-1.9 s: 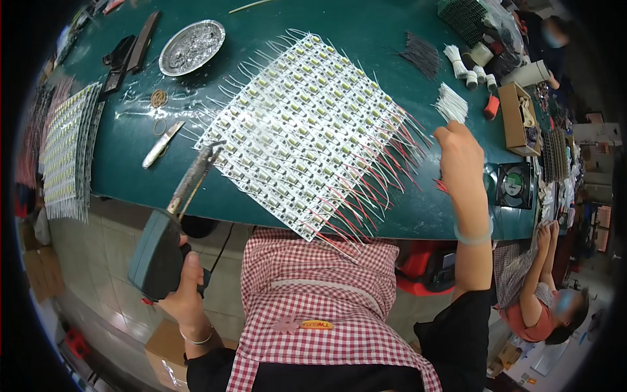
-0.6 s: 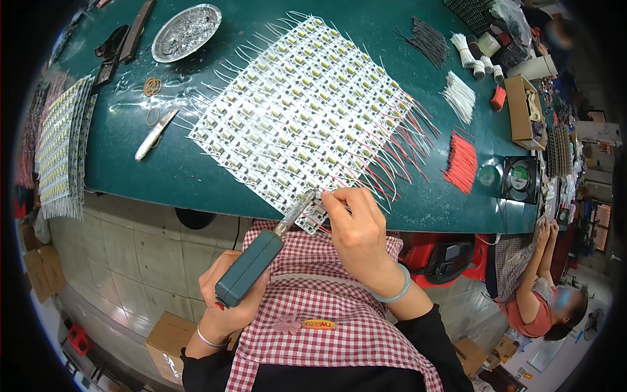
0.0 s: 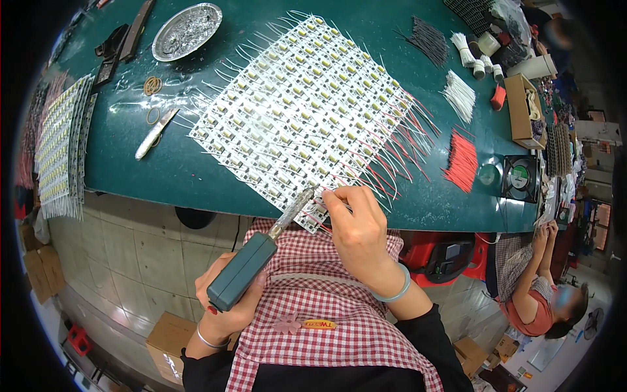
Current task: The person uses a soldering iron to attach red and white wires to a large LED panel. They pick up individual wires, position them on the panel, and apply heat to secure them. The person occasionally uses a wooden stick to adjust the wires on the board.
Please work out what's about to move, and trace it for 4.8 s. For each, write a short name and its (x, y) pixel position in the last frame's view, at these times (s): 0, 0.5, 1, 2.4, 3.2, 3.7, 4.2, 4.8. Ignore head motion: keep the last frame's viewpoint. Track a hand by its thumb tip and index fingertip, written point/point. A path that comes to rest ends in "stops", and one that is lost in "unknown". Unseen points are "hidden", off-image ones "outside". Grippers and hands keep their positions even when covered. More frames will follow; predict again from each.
dark green soldering gun: (260, 248) (251, 253) (257, 254) (241, 261) (252, 264) (245, 264) (223, 247) (206, 199)
short red wire: (330, 194) (312, 210) (318, 204) (314, 221) (315, 214) (315, 214) hidden hidden
left hand: (261, 277)/(253, 263) (252, 284)/(245, 269) (256, 281)/(248, 270) (245, 288)/(236, 275) (251, 288)/(243, 280) (248, 291)/(241, 282) (230, 274)/(219, 262) (221, 229)/(202, 208)
right hand: (333, 212)/(328, 193) (325, 221)/(320, 205) (326, 221)/(320, 204) (332, 244)/(321, 226) (320, 231)/(313, 212) (319, 230)/(312, 214) (357, 238)/(355, 229) (440, 66)/(440, 61)

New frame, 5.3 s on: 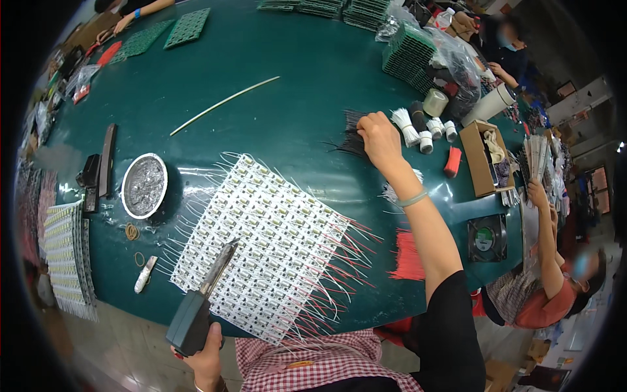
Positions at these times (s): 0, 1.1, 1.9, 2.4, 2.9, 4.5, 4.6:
dark green soldering gun: (197, 302) (168, 278) (250, 243) (284, 249) (295, 250) (283, 265) (283, 265)
small bunch of black wires: (353, 137) (335, 149) (343, 214) (347, 227) (345, 229) (345, 237) (345, 238)
left hand: (211, 324)/(194, 310) (186, 322)/(153, 288) (259, 285)/(240, 253) (285, 283)/(276, 273) (292, 281)/(284, 276) (283, 297)/(277, 283) (283, 297)/(277, 283)
right hand: (361, 131)/(361, 129) (352, 165)/(349, 160) (355, 222)/(346, 213) (344, 236)/(338, 219) (341, 240)/(338, 220) (339, 249)/(335, 229) (339, 249)/(335, 229)

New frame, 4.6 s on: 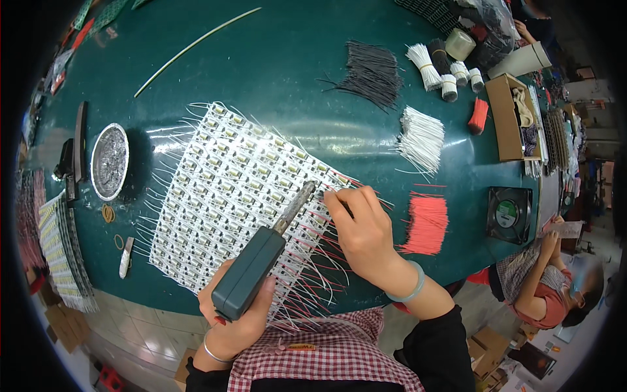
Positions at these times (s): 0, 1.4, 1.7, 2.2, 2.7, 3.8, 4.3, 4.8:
dark green soldering gun: (266, 242) (276, 241) (270, 243) (266, 247) (260, 257) (261, 262) (255, 267) (262, 269)
small bunch of black wires: (344, 205) (344, 204) (347, 203) (352, 205) (340, 217) (340, 218) (335, 231) (334, 231)
left hand: (268, 281)/(259, 265) (273, 278)/(264, 273) (270, 281)/(262, 271) (267, 286)/(258, 270) (262, 294)/(254, 277) (262, 297)/(254, 282) (260, 302)/(250, 286) (260, 302)/(253, 292)
right hand: (337, 218)/(331, 194) (340, 215)/(328, 193) (338, 214)/(331, 193) (344, 220)/(340, 197) (331, 230)/(323, 206) (329, 226)/(323, 206) (327, 240)/(318, 220) (325, 241)/(317, 220)

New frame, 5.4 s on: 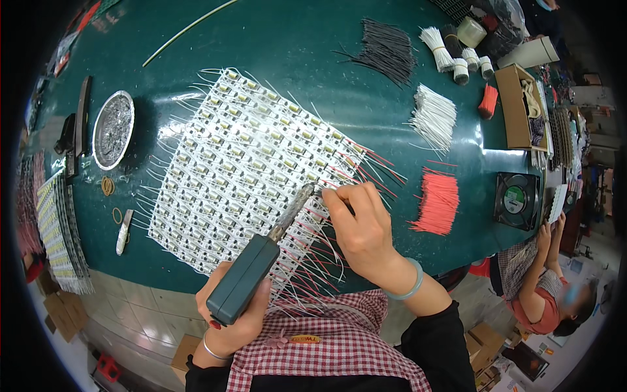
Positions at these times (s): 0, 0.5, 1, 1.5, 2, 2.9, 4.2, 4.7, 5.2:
dark green soldering gun: (262, 249) (256, 253) (260, 256) (265, 255) (259, 260) (256, 267) (249, 272) (250, 277) (254, 277)
small bunch of black wires: (346, 204) (341, 215) (339, 215) (338, 215) (338, 216) (332, 227) (329, 227) (327, 236) (326, 237)
left hand: (263, 284)/(256, 269) (259, 288)/(250, 271) (260, 291)/(253, 277) (261, 288)/(255, 281) (260, 295)/(250, 282) (256, 300)/(248, 289) (253, 305)/(243, 292) (251, 308)/(242, 297) (253, 304)/(244, 301)
right hand: (337, 214)/(329, 191) (331, 226)/(323, 203) (328, 223)/(320, 202) (326, 223)/(319, 203) (327, 222)/(320, 202) (321, 232)/(311, 215) (320, 238)/(312, 226) (314, 239)/(305, 231) (314, 240)/(304, 229)

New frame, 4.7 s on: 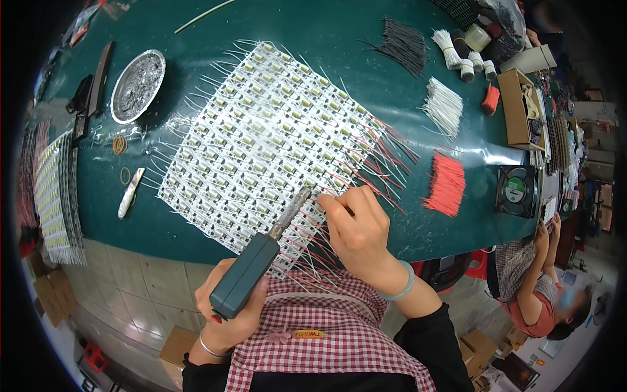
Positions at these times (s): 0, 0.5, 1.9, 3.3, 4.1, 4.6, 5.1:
dark green soldering gun: (263, 247) (267, 247) (260, 250) (260, 257) (252, 263) (248, 270) (250, 269)
small bunch of black wires: (345, 207) (344, 208) (345, 209) (338, 217) (340, 217) (329, 227) (328, 227)
left hand: (261, 282)/(253, 268) (263, 278)/(254, 273) (260, 282)/(253, 271) (258, 287)/(248, 278) (254, 296)/(246, 282) (250, 300)/(241, 287) (252, 298)/(242, 289)
right hand: (331, 210)/(324, 199) (330, 212)/(324, 198) (330, 213)/(322, 198) (325, 221)/(317, 210) (324, 221)/(317, 210) (316, 232)/(308, 224) (315, 231)/(308, 224)

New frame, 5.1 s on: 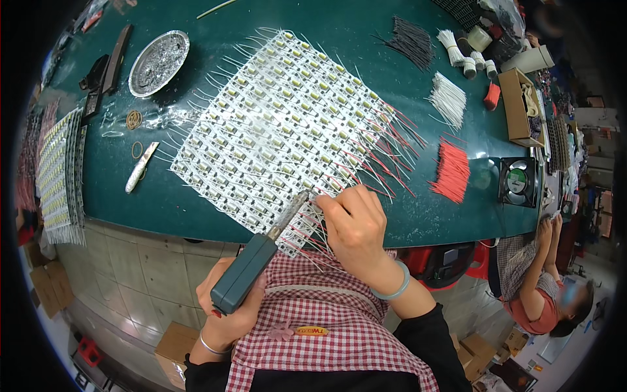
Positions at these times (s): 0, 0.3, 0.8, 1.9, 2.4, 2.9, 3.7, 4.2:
dark green soldering gun: (261, 247) (262, 246) (259, 249) (257, 248) (252, 251) (254, 258) (244, 255) (237, 248)
small bunch of black wires: (341, 205) (341, 205) (342, 206) (342, 206) (346, 213) (334, 214) (329, 208) (387, 152)
left hand: (261, 278)/(252, 267) (261, 277)/(253, 267) (260, 277)/(252, 268) (259, 279)/(250, 267) (256, 284)/(247, 271) (255, 286)/(246, 276) (249, 286)/(241, 271) (248, 281)/(236, 267)
right hand: (328, 209)/(322, 201) (328, 211)/(322, 201) (327, 211)/(322, 201) (327, 210)/(323, 201) (328, 215)/(323, 206) (321, 219)/(316, 211) (321, 217)/(318, 211) (376, 144)/(379, 145)

